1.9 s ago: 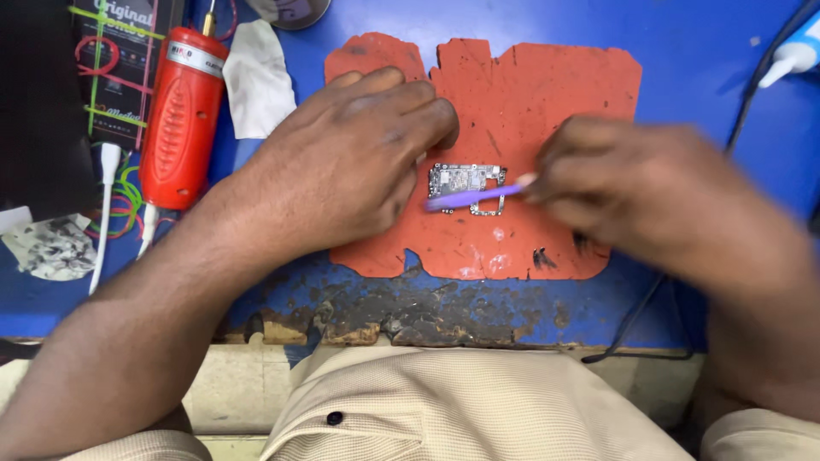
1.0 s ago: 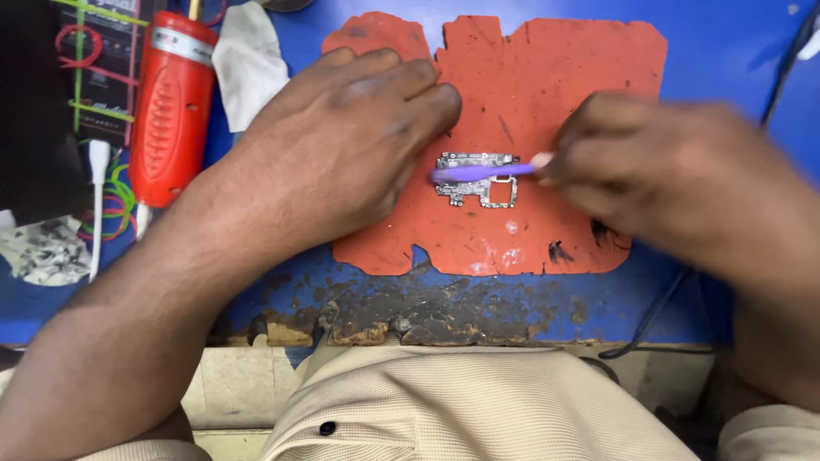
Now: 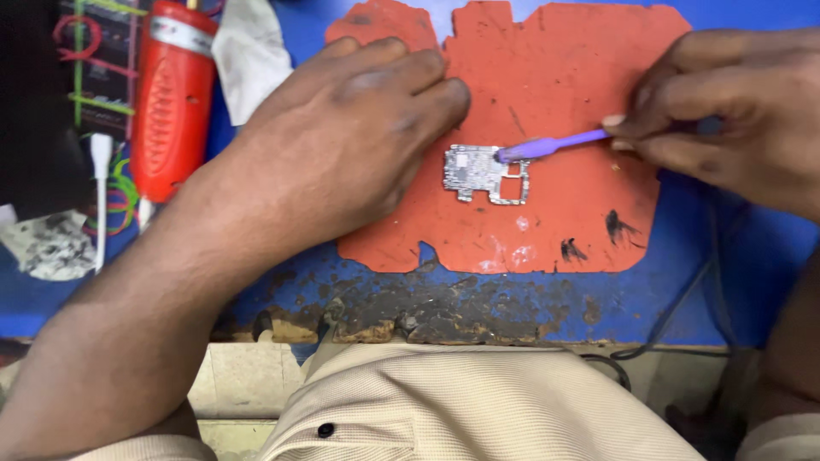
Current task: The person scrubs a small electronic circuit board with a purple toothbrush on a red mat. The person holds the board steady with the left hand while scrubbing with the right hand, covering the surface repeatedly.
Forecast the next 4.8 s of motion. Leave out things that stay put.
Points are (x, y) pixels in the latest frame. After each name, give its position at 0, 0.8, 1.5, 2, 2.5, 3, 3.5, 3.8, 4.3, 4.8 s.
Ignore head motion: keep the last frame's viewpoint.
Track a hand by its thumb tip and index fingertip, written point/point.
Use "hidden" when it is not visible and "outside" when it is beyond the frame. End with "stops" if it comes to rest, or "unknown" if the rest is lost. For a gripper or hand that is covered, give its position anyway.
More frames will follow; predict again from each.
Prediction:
purple toothbrush: (589, 137) (560, 138) (575, 140) (514, 159) (563, 153) (592, 131) (540, 155) (525, 158) (537, 141) (572, 117)
left hand: (420, 138)/(441, 114) (440, 195)/(454, 107) (434, 199)/(449, 110) (441, 197)/(455, 102) (438, 195)/(460, 111) (419, 195)/(461, 120) (421, 148)/(457, 119) (418, 146)/(457, 117) stops
right hand: (603, 145)/(599, 131) (603, 152)/(596, 139) (601, 158)/(592, 148) (594, 185)/(583, 172) (623, 165)/(605, 140) (624, 160)/(606, 136) (639, 150)/(599, 151) (631, 156)/(580, 149) (616, 138)/(578, 131) (626, 114)/(592, 114)

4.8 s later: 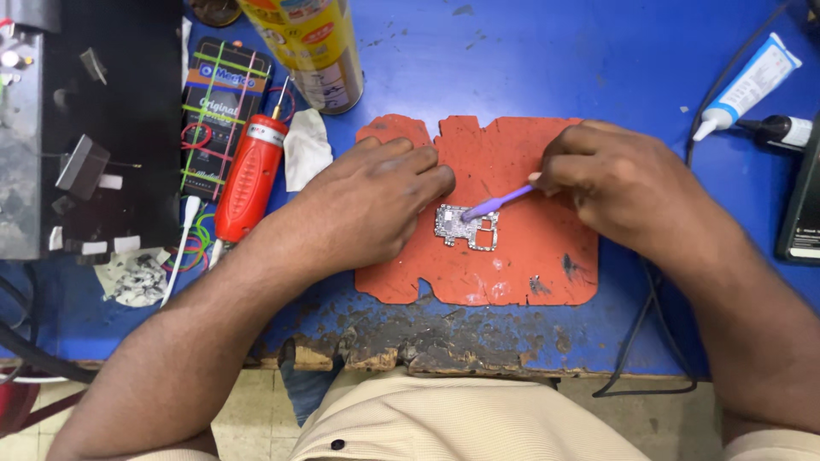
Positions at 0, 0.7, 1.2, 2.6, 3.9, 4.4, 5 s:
purple toothbrush: (521, 191) (478, 215) (495, 197) (527, 189) (487, 214) (510, 196) (513, 191)
left hand: (413, 207)/(439, 188) (424, 213)/(442, 187) (415, 209)/(436, 192) (434, 224)/(441, 195) (411, 210)/(441, 190) stops
right hand: (557, 189)/(534, 188) (527, 207)/(509, 203) (528, 191)/(514, 188) (561, 183)/(542, 182) (553, 221)/(512, 197) (542, 194)/(519, 187) (543, 187)/(521, 182)

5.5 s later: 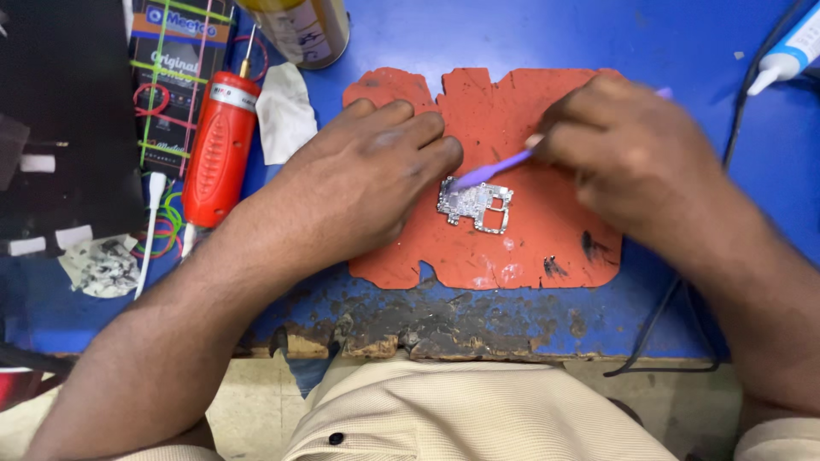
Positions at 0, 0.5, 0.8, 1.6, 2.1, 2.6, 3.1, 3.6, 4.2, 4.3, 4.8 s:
purple toothbrush: (518, 159) (495, 180) (509, 178) (509, 189) (523, 179) (542, 161) (507, 190) (492, 194) (487, 186) (511, 156) (504, 178)
left hand: (405, 186)/(443, 160) (425, 189)/(438, 165) (407, 186)/(442, 159) (433, 190)/(441, 165) (435, 189)/(438, 169) (432, 194)/(437, 171) (436, 193)/(440, 167) (413, 191)/(445, 163) (426, 191)/(439, 167) stops
right hand: (557, 159)/(529, 152) (575, 190)/(531, 174) (578, 183)/(536, 173) (584, 182)/(544, 168) (596, 180)/(557, 163) (588, 158)/(562, 146) (574, 196)/(533, 175) (563, 183)/(524, 171) (555, 186)/(523, 170) (554, 156)/(533, 152) (565, 185)/(532, 172)

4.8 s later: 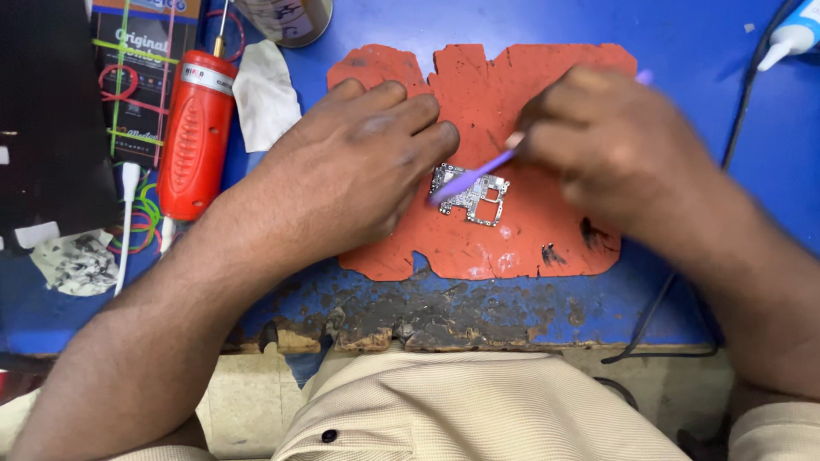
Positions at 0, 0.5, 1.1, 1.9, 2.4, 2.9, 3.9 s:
purple toothbrush: (500, 160) (505, 161) (500, 188) (520, 157) (558, 143) (529, 175) (556, 147)
left hand: (412, 173)/(431, 149) (406, 187)/(435, 164) (407, 187)/(432, 162) (413, 185)/(440, 159) (428, 215)/(448, 160) stops
right hand: (564, 166)/(529, 153) (580, 151)/(548, 142) (574, 183)/(549, 168) (586, 160)/(547, 139) (611, 135)/(582, 126) (606, 176)/(569, 157) (606, 145)/(577, 133)

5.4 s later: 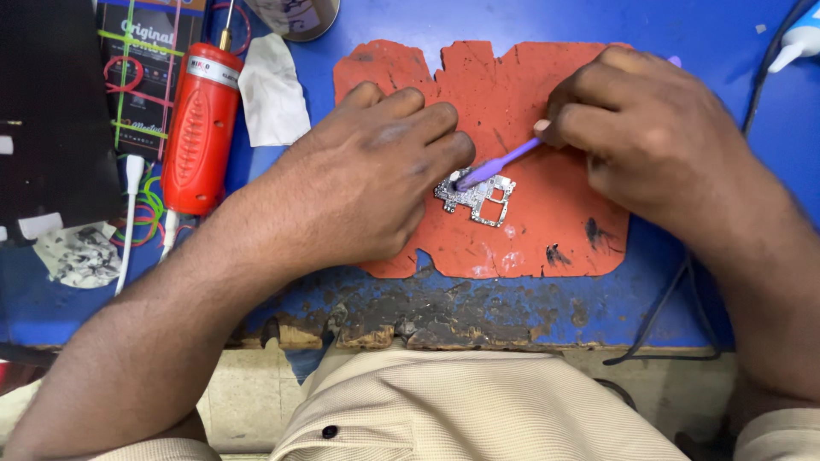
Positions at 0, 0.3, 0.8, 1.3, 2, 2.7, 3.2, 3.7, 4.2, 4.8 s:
purple toothbrush: (527, 147) (523, 144) (500, 168) (492, 178) (512, 152) (490, 173) (501, 150) (516, 140) (515, 143) (524, 146)
left hand: (412, 189)/(451, 158) (414, 187)/(450, 159) (416, 182)/(455, 153) (424, 179)/(455, 146) (419, 164)/(459, 133) (433, 168)/(457, 135) (419, 164)/(456, 134) (428, 171)/(458, 140) (421, 165)/(458, 139) (415, 167)/(453, 140)
right hand: (567, 145)/(547, 137) (568, 143)/(545, 131) (570, 176)/(531, 154) (557, 179)/(522, 162) (558, 150)/(528, 144) (551, 164)/(523, 152) (562, 145)/(531, 134) (544, 133)/(534, 130) (550, 145)/(525, 138) (562, 143)/(542, 132)

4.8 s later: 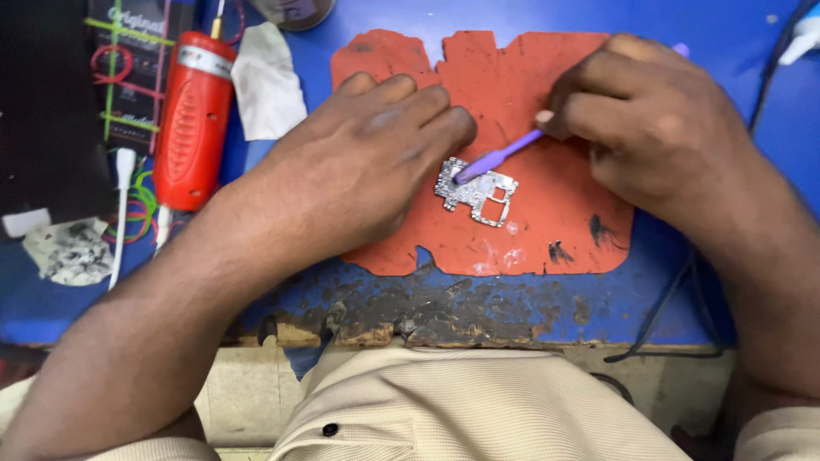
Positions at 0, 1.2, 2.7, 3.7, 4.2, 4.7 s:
purple toothbrush: (527, 140) (533, 169) (542, 129) (518, 153) (557, 129) (541, 149)
small circuit board: (477, 191) (491, 169) (474, 148) (480, 151) (478, 150) (485, 147)
left hand: (415, 161)/(453, 134) (442, 177)/(453, 140) (450, 188)/(447, 126) (420, 152)/(452, 123) stops
right hand: (566, 136)/(546, 125) (603, 155)/(569, 149) (596, 132)/(568, 122) (604, 154)/(566, 148) (596, 142)/(570, 132) (617, 167)/(571, 154)

